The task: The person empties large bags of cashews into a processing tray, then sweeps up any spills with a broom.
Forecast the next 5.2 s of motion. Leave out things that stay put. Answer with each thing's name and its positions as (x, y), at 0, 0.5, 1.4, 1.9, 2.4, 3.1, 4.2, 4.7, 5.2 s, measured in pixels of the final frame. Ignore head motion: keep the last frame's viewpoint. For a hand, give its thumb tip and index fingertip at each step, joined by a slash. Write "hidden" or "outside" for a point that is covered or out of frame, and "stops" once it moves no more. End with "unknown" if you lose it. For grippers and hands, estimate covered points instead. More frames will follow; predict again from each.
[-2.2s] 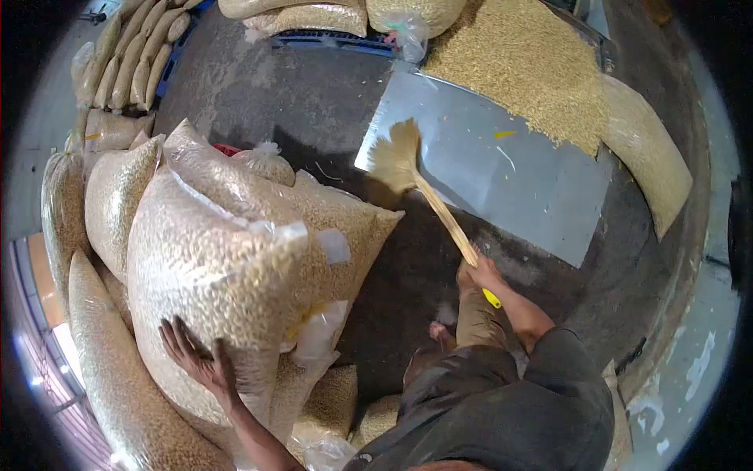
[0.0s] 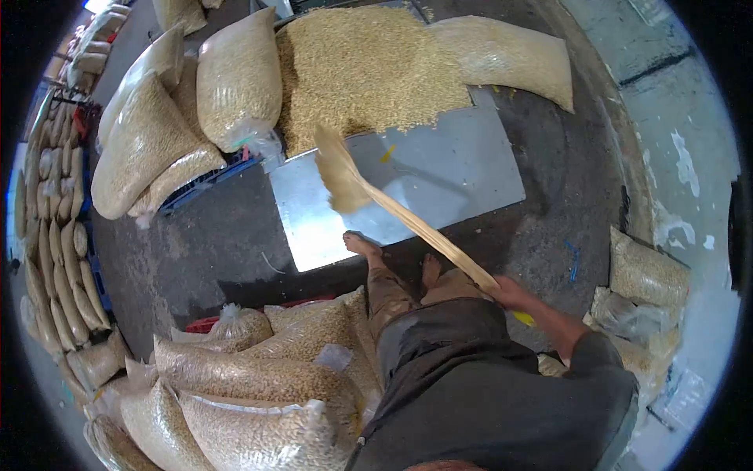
straw broom with yellow handle tip: hidden hidden (418, 123) (396, 215) (414, 153) (514, 209) (517, 107) (524, 66) (569, 89)

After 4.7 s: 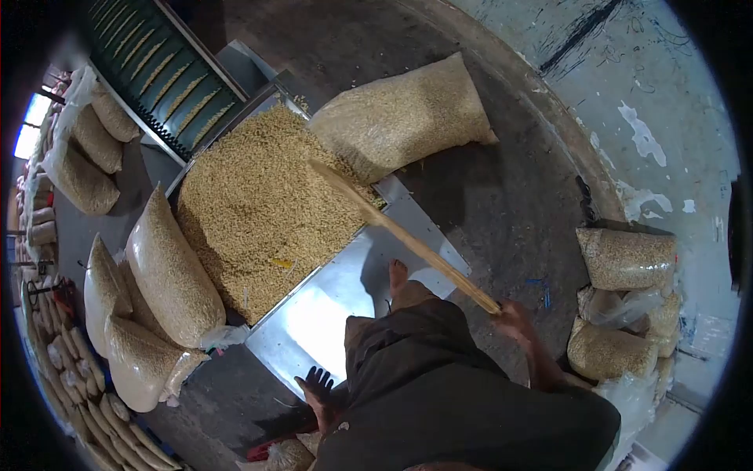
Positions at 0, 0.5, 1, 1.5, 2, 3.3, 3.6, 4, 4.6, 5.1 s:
straw broom with yellow handle tip: (400, 233) (472, 200) (361, 97) (404, 20) (384, 44) (313, 52) (294, 88) (272, 115) (318, 303) (465, 384)
left hand: (294, 376)/(314, 365) (308, 321)/(330, 320) (293, 265)/(315, 265) (315, 304)/(334, 298) (379, 294)/(402, 291) (377, 251)/(388, 251) (385, 244)/(405, 240) (381, 227)/(396, 223) (386, 301)/(391, 287) (466, 358)/(452, 340)
right hand: (499, 316)/(493, 306) (512, 261)/(515, 260) (467, 153)/(470, 155) (447, 53)/(456, 51) (408, 58)/(411, 57) (351, 65)/(350, 62) (343, 87)/(342, 84) (371, 88)/(365, 85) (383, 169)/(351, 172) (389, 293)/(380, 316)

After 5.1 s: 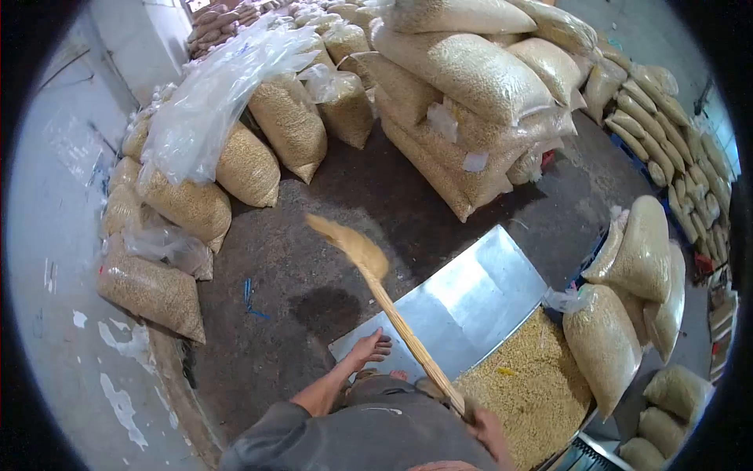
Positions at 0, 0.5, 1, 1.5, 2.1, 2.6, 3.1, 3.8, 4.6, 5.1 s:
straw broom with yellow handle tip: (388, 306) (379, 186) (285, 131) (219, 110) (271, 51) (322, 15) (322, 21) hidden hidden hidden
left hand: (382, 330)/(389, 343) (439, 243)/(444, 246) (404, 185)/(396, 178) (294, 132)/(292, 130) (314, 101)/(314, 97) (333, 50)/(332, 48) (331, 55)/(328, 57) (386, 109)/(389, 112) (461, 170)/(460, 172) (478, 178)/(475, 179)
right hand: (461, 425)/(469, 402) (485, 319)/(482, 304) (423, 213)/(418, 200) (325, 170)/(328, 160) (313, 125)/(316, 120) (361, 85)/(368, 85) (375, 90)/(381, 93) (379, 130)/(383, 137) (483, 223)/(481, 230) (511, 263)/(504, 262)

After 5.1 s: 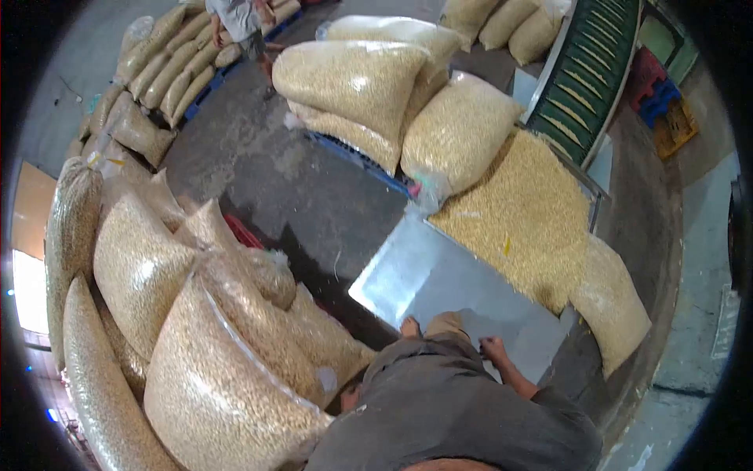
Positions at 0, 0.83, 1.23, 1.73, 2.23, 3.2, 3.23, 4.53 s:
large clear bag of cashews with orange tie: (351, 85) (351, 85) (351, 85) (351, 85) (351, 85) (366, 93) (366, 92) (349, 105)
left hand: (361, 384)/(357, 381) (329, 253)/(330, 258) (292, 188)/(295, 195) (289, 87)/(291, 94) (329, 62)/(330, 68) (399, 53)/(406, 42) (401, 55)/(407, 43) (396, 68)/(402, 65)
right hand: (480, 337)/(479, 345) (425, 158)/(427, 165) (394, 147)/(395, 155) (362, 141)/(363, 153) (368, 122)/(363, 133) (396, 111)/(395, 121) (399, 109)/(399, 119) (374, 146)/(374, 149)

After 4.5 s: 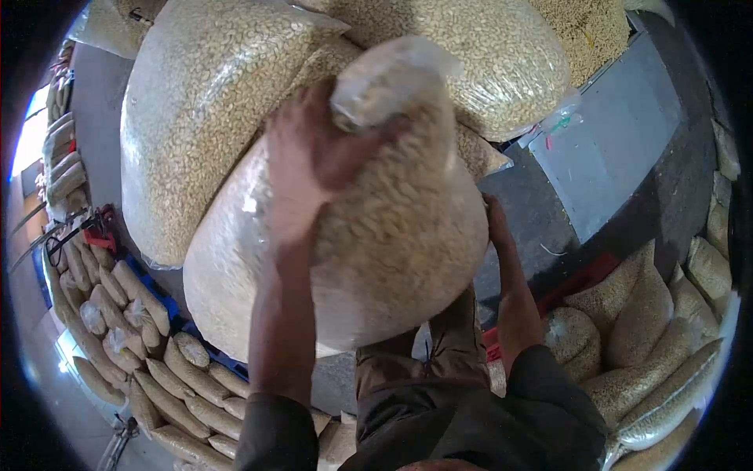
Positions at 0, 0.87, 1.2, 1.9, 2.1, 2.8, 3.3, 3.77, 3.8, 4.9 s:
large clear bag of cashews with orange tie: (341, 224) (350, 242) (338, 250) (317, 257) (318, 259) (318, 261) (334, 260) (329, 254) (327, 254) (320, 265)
left hand: (391, 121)/(339, 89) (435, 223)/(389, 176) (441, 262)/(402, 185) (218, 308)/(198, 300) (220, 307)/(199, 300) (211, 350)/(214, 348) (202, 313)/(206, 308) (192, 331)/(192, 326) (189, 330)/(189, 325) (195, 356)/(196, 345)
right hand: (481, 195)/(474, 193) (483, 230)/(470, 221) (540, 246)/(533, 228) (355, 156)/(405, 149) (355, 175)/(416, 161) (466, 233)/(483, 206) (450, 218)/(478, 195) (454, 227)/(474, 206) (452, 226)/(473, 206) (411, 299)/(427, 275)

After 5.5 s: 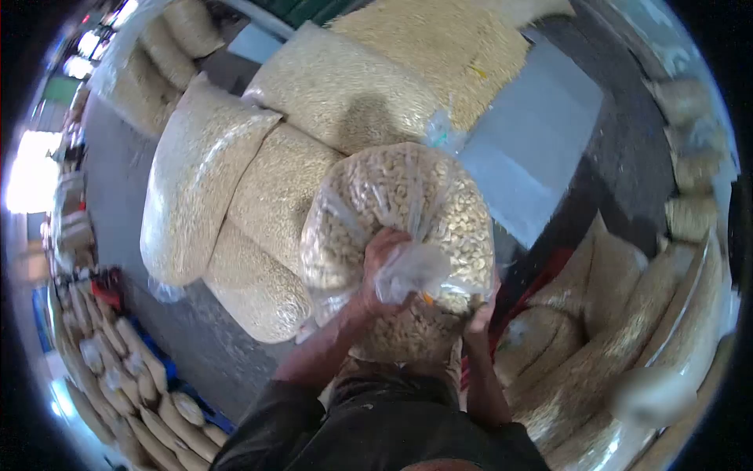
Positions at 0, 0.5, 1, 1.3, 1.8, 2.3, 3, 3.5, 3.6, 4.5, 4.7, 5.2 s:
large clear bag of cashews with orange tie: (400, 247) (399, 231) (440, 237) (452, 232) (452, 232) (452, 232) (452, 232) (400, 210) (398, 210) (414, 210) (411, 210) (401, 211)
small metal cutter: (166, 90) (166, 90) (166, 90) (166, 90) (159, 93) (157, 83) (382, 213) (381, 204) (376, 201) (419, 294) (478, 302) (543, 320)
left hand: (416, 276)/(418, 255) (413, 252)/(400, 233) (183, 190)/(168, 183) (169, 162)/(154, 164) (171, 160)/(158, 163) (170, 162)/(157, 164) (189, 185)/(196, 179) (356, 304)/(372, 289) (395, 284)/(391, 255) (370, 253)/(383, 251) (360, 255)/(374, 260) (362, 241)/(384, 234)
right hand: (484, 298)/(485, 267) (426, 287)/(455, 245) (451, 241)/(457, 226) (366, 158)/(382, 165) (157, 99)/(145, 101) (146, 88)/(146, 84) (363, 214)/(381, 190) (366, 247)/(365, 246) (368, 243)/(366, 247) (389, 348)/(397, 317) (462, 352)/(461, 330) (536, 350)/(538, 325)

